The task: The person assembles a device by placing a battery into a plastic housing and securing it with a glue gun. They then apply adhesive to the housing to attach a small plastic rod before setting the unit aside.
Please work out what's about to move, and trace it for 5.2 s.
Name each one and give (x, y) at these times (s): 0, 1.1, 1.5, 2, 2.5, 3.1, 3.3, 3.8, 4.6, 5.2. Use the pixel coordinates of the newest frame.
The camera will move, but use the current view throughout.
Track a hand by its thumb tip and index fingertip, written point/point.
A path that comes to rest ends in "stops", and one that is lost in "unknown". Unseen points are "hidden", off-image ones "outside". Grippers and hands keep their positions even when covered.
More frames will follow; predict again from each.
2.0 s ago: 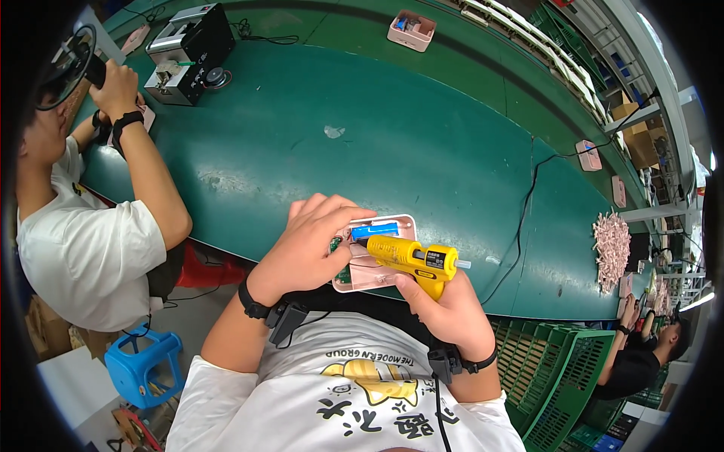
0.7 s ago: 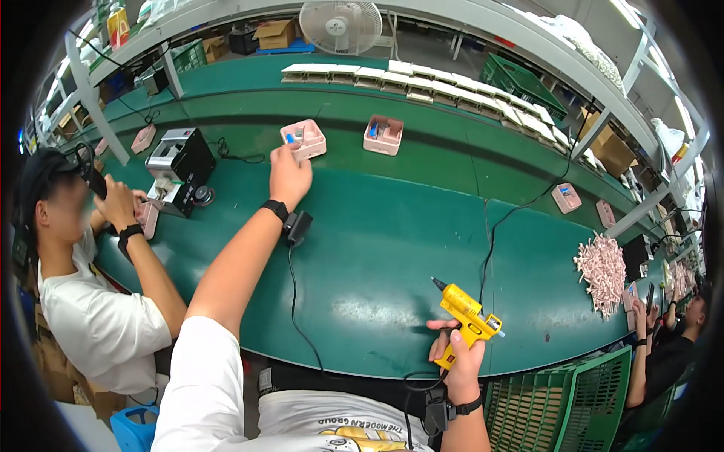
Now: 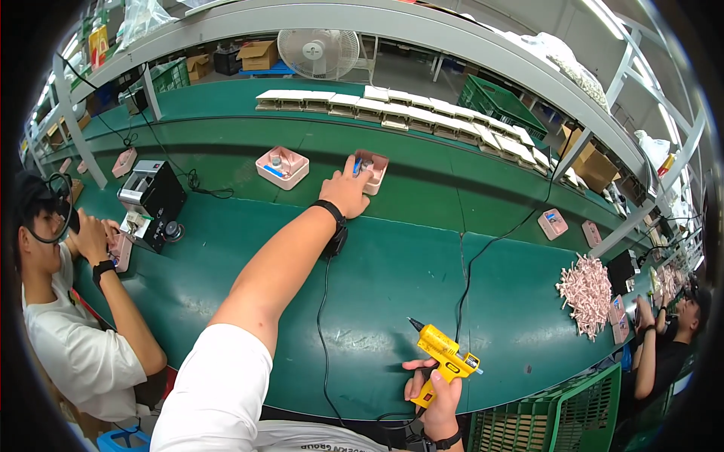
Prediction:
yellow hot glue gun: hidden (447, 356) (445, 357) (373, 383) (330, 372) (380, 379) (381, 379) (383, 381) (381, 386) (367, 390)
pink plastic housing: (369, 172) (291, 377) (298, 377) (291, 384) stops
blue cylindrical battery: (358, 166) (300, 360) (302, 359) (294, 343) (284, 339) (292, 352) (293, 367) (297, 369) (303, 364) (297, 196)
left hand: (361, 203)/(365, 178) (287, 353)/(275, 353) (292, 357)/(278, 352) (285, 357)/(277, 356) (279, 351)/(271, 348) (284, 359)/(277, 350) (289, 363)/(284, 356) (292, 371)/(284, 364) (293, 362)/(300, 353) (284, 368)/(297, 355)

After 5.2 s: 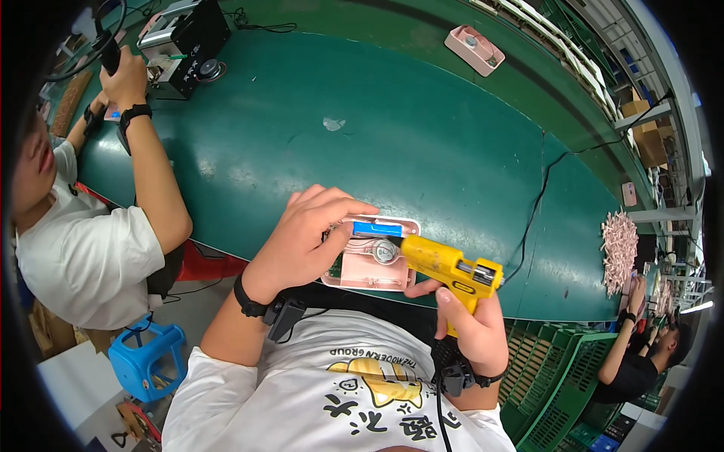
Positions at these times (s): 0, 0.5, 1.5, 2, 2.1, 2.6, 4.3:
yellow hot glue gun: (451, 268) (421, 257) (510, 240) (498, 135) (500, 140) (496, 139) hidden
left hand: (349, 230)/(368, 214) (335, 238)/(367, 214) (374, 87)/(372, 62) (400, 123)/(401, 95) (402, 114)/(402, 90) (405, 80)/(405, 57) (278, 65)/(279, 53)
right hand: (440, 284)/(428, 286) (410, 281)/(403, 284) (501, 253)/(488, 240) (487, 162)/(476, 152) (485, 155)/(475, 145) (488, 156)/(475, 146) unknown

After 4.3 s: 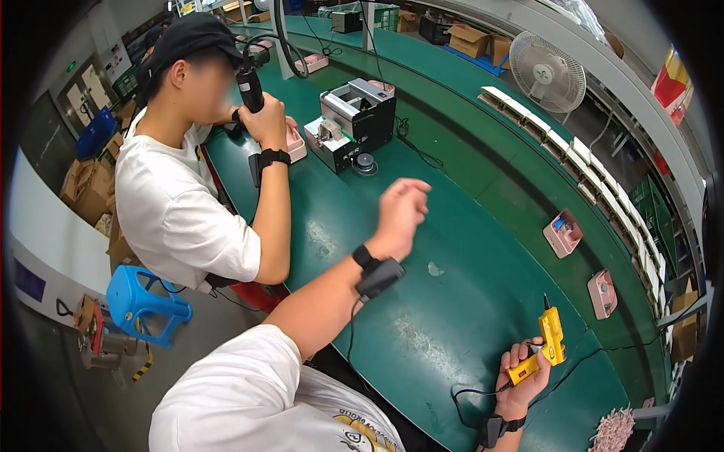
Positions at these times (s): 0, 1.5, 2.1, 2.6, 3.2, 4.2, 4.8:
green tape strip: hidden hidden (378, 146) (487, 202) (482, 200) (497, 271) (481, 284)
left hand: (420, 197)/(425, 187) (357, 151)/(356, 140) (397, 174)/(406, 157) (471, 235)/(475, 232) (467, 234)/(471, 225) (460, 266)/(470, 265) (451, 268)/(458, 269)

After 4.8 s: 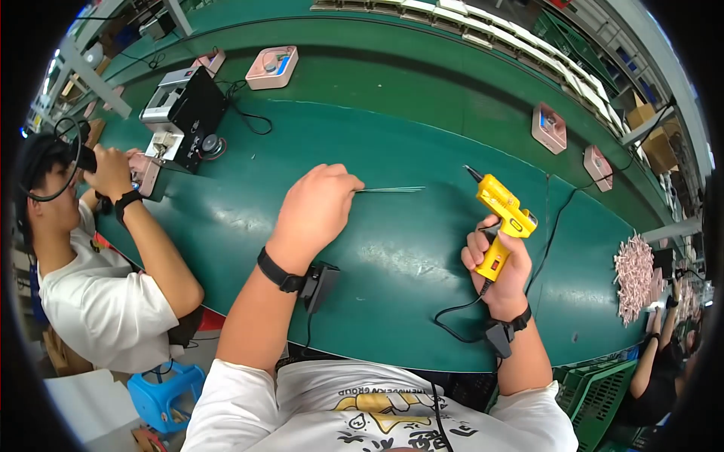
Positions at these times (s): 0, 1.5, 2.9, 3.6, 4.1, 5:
left hand: (348, 193)/(357, 189) (365, 202)/(362, 194) (361, 199)/(359, 198) (360, 202)/(357, 198) (362, 205)/(358, 200) (374, 198)/(373, 198)

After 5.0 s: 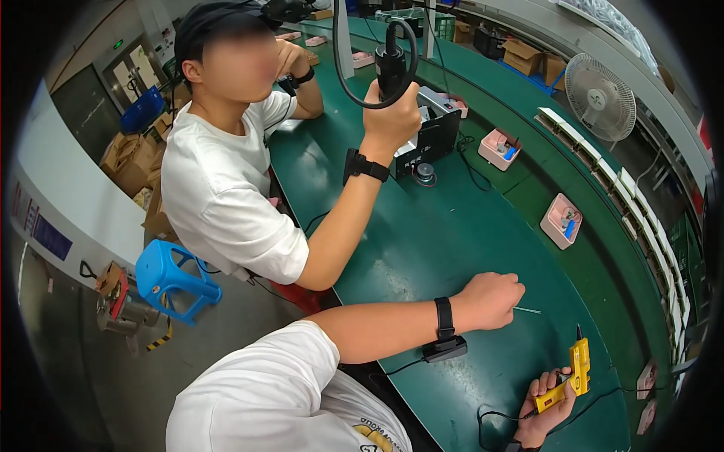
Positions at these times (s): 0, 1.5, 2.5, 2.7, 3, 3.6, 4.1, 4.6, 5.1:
green tape strip: (526, 310) (423, 145) (413, 144) (411, 142) hidden hidden hidden hidden hidden
pink plastic housing: (561, 220) (561, 220) (561, 220) (561, 220) (561, 220) (561, 220) (561, 220) (561, 220) (616, 293)
pink plastic housing: (499, 148) (499, 148) (499, 148) (499, 148) (499, 148) (499, 148) (565, 204) (593, 272) (596, 260)
left hand: (504, 304)/(504, 304) (432, 166)/(437, 172) (402, 141)/(408, 146) (403, 142)/(409, 146) (416, 150)/(423, 152) (413, 147)/(428, 151) (554, 214)/(551, 176) (595, 275)/(590, 230) (593, 268)/(592, 224)

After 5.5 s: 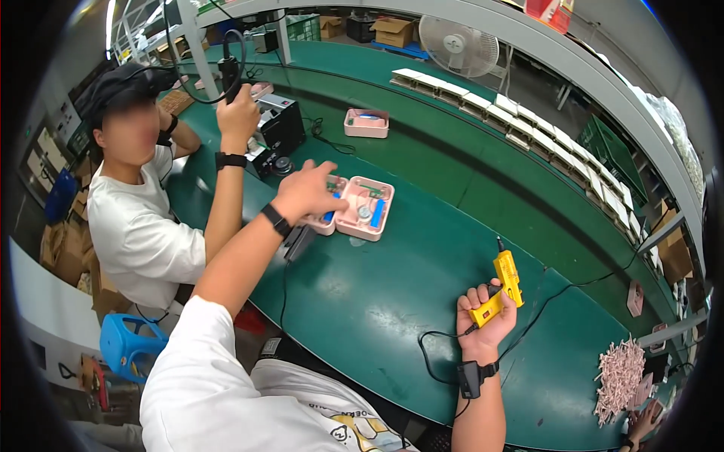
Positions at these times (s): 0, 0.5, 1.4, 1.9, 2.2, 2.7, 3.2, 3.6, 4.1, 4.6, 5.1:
yellow hot glue gun: (506, 281) (503, 281) (513, 281) (483, 258) (501, 271) (487, 264) (447, 367) (396, 357) (424, 365) (437, 371) (444, 375)
pink plastic housing: (365, 208) (347, 208) stops
pink plastic housing: (325, 205) (299, 213) stops
pink plastic housing: (366, 123) (366, 123) (380, 320) (349, 340) (366, 354) stops
blue cylindrical battery: (369, 118) (369, 118) (376, 317) (351, 325) (381, 342) (355, 331) (346, 314) (333, 308) (352, 322) (364, 339) (369, 346)
left hand: (345, 208)/(329, 169) (369, 157)/(363, 137) (377, 333)/(387, 321) (326, 303)/(327, 301) (353, 317)/(353, 311) (334, 317)/(343, 303) (352, 321)/(352, 308) (340, 318)/(342, 302) (348, 319)/(357, 307) (370, 335)/(368, 323) (364, 333)/(364, 326)
right hand: (505, 291)/(496, 282) (503, 292)/(493, 282) (512, 283)/(504, 273) (475, 264)/(461, 255) (491, 274)/(482, 270) (476, 266)/(465, 261) (434, 382)/(427, 373) (384, 371)/(390, 361) (404, 380)/(405, 378) (417, 381)/(423, 379) (427, 385)/(428, 381)

